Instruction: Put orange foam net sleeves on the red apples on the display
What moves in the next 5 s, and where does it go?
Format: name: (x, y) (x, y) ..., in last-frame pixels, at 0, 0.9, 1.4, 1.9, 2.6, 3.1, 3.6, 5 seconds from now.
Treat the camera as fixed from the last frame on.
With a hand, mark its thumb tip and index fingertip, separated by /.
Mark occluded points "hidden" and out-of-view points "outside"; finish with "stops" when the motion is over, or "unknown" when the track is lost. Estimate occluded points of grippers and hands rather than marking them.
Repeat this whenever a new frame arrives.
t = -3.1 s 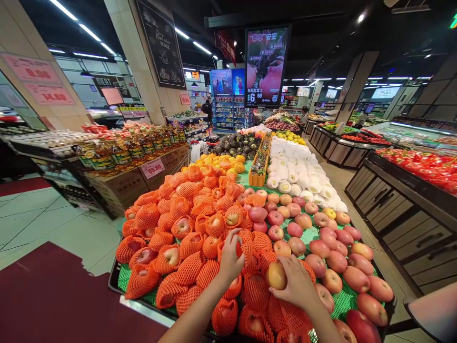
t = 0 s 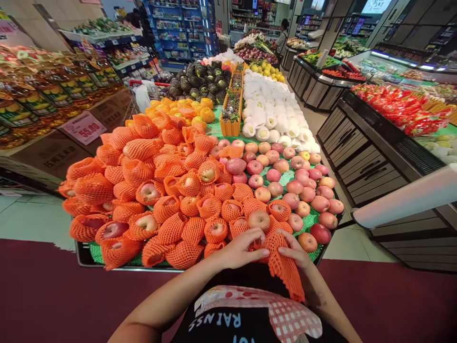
yellowish red apple: (258, 221) (256, 218) (261, 231) (266, 262) (272, 293) (384, 284) (403, 256) (295, 255)
orange foam net sleeve: (283, 261) (257, 220) (257, 236) (260, 248) (265, 259) (345, 264) (361, 246) (288, 253)
red apple: hidden (302, 259) (302, 259) (302, 259) (302, 259) (302, 259) (303, 259) (258, 218)
left hand: (273, 253)/(263, 247) (247, 215)/(250, 218) (249, 217)/(257, 212) (249, 232)/(264, 236) (268, 275)/(268, 254) (308, 288)/(312, 261) (310, 272)/(299, 251) (259, 230)/(260, 207)
right hand: (277, 249)/(273, 233) (269, 210)/(269, 214) (275, 216)/(271, 222) (279, 228)/(273, 235) (255, 288)/(267, 250) (374, 267)/(357, 256) (383, 247)/(369, 236) (294, 260)/(285, 242)

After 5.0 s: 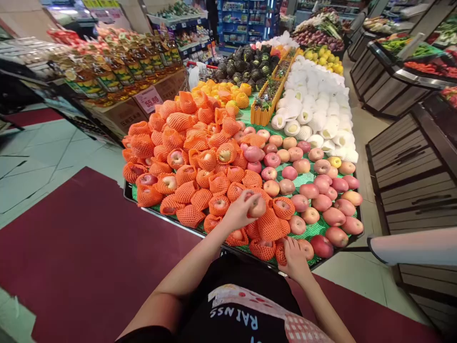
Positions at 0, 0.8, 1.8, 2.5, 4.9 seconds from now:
red apple: (257, 206) (257, 210) (257, 210) (257, 210) (222, 246)
orange foam net sleeve: hidden hidden (211, 146) (238, 233) (219, 244)
left hand: (255, 217)/(262, 197) (233, 202)/(236, 182) (210, 153)/(216, 144) (236, 214)/(236, 210) (220, 220)/(229, 230)
right hand: (283, 260)/(280, 241) (274, 263)/(283, 245) (275, 210)/(279, 207) (246, 230)/(253, 235) (235, 234)/(239, 239)

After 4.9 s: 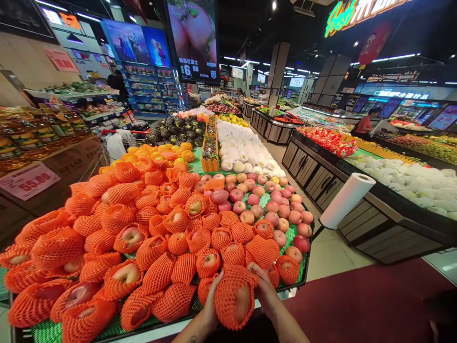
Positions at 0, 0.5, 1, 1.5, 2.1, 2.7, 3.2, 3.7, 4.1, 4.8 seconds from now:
red apple: (237, 298) (266, 279) (328, 245) (333, 225) (323, 230) (294, 242) (293, 244) (296, 243) (296, 243) (291, 245)
orange foam net sleeve: (234, 297) (278, 273) (346, 232) (345, 215) (333, 221) (298, 237) (294, 242) (297, 241) (297, 241) (291, 244)
red and yellow apple: (293, 254) (293, 254) (294, 254) (295, 253) (277, 235) (235, 249) (217, 243) (222, 232) (225, 233) (236, 240)
left hand: (223, 271)/(235, 278) (244, 264)/(255, 266) (312, 254)/(303, 253) (302, 249)/(297, 241) (291, 237)/(279, 222) (250, 245)/(232, 237) (226, 247)/(218, 231) (231, 235)/(224, 218) (234, 239)/(228, 220) (244, 247)/(235, 227)
right hand: (246, 272)/(250, 277) (256, 321)/(263, 261) (319, 271)/(312, 234) (333, 237)/(319, 229) (316, 250)/(311, 230) (301, 257)/(281, 247) (305, 255)/(294, 234) (304, 243)/(289, 234) (301, 259)/(284, 249) (290, 253)/(282, 251)

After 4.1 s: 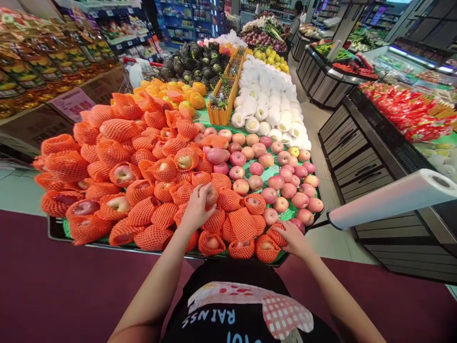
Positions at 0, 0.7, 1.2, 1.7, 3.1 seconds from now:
red and yellow apple: (210, 195) (217, 206) (235, 212) (213, 201) (184, 209)
left hand: (215, 204)/(212, 184) (224, 216)/(218, 193) (241, 226)/(241, 199) (202, 193)/(216, 192) (175, 195)/(206, 201)
right hand: (285, 244)/(271, 230) (277, 234)/(270, 229) (280, 236)/(268, 219) (248, 234)/(242, 219) (174, 225)/(182, 194)

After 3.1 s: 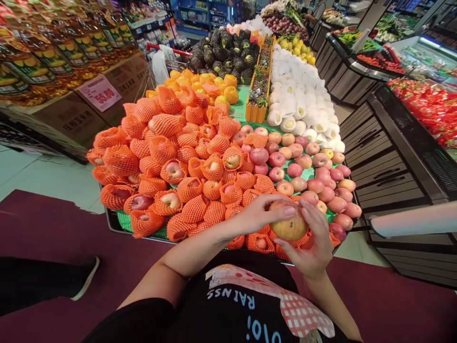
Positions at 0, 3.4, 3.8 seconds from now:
red and yellow apple: (288, 221) (268, 203) (268, 203)
orange foam net sleeve: (256, 141) (287, 257) (271, 219)
left hand: (299, 211)/(301, 212) (293, 260)/(281, 259) (270, 204)/(268, 209)
right hand: (273, 235)/(303, 210) (316, 244)/(306, 241) (287, 207)/(284, 213)

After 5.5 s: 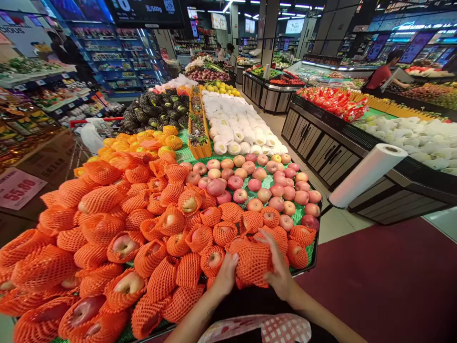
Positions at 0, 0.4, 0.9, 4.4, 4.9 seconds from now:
red and yellow apple: (251, 262) (260, 276) (305, 276) hidden hidden
orange foam net sleeve: (251, 262) (261, 277) (307, 276) hidden hidden
orange foam net sleeve: hidden hidden hidden (150, 172) (116, 175)
left hand: (237, 251)/(241, 260) (259, 281)/(247, 285) (301, 290)/(291, 297) unknown
right hand: (260, 273)/(259, 233) (261, 300)/(263, 257) (316, 289)/(308, 257) (147, 177)/(149, 170) (112, 180)/(115, 179)

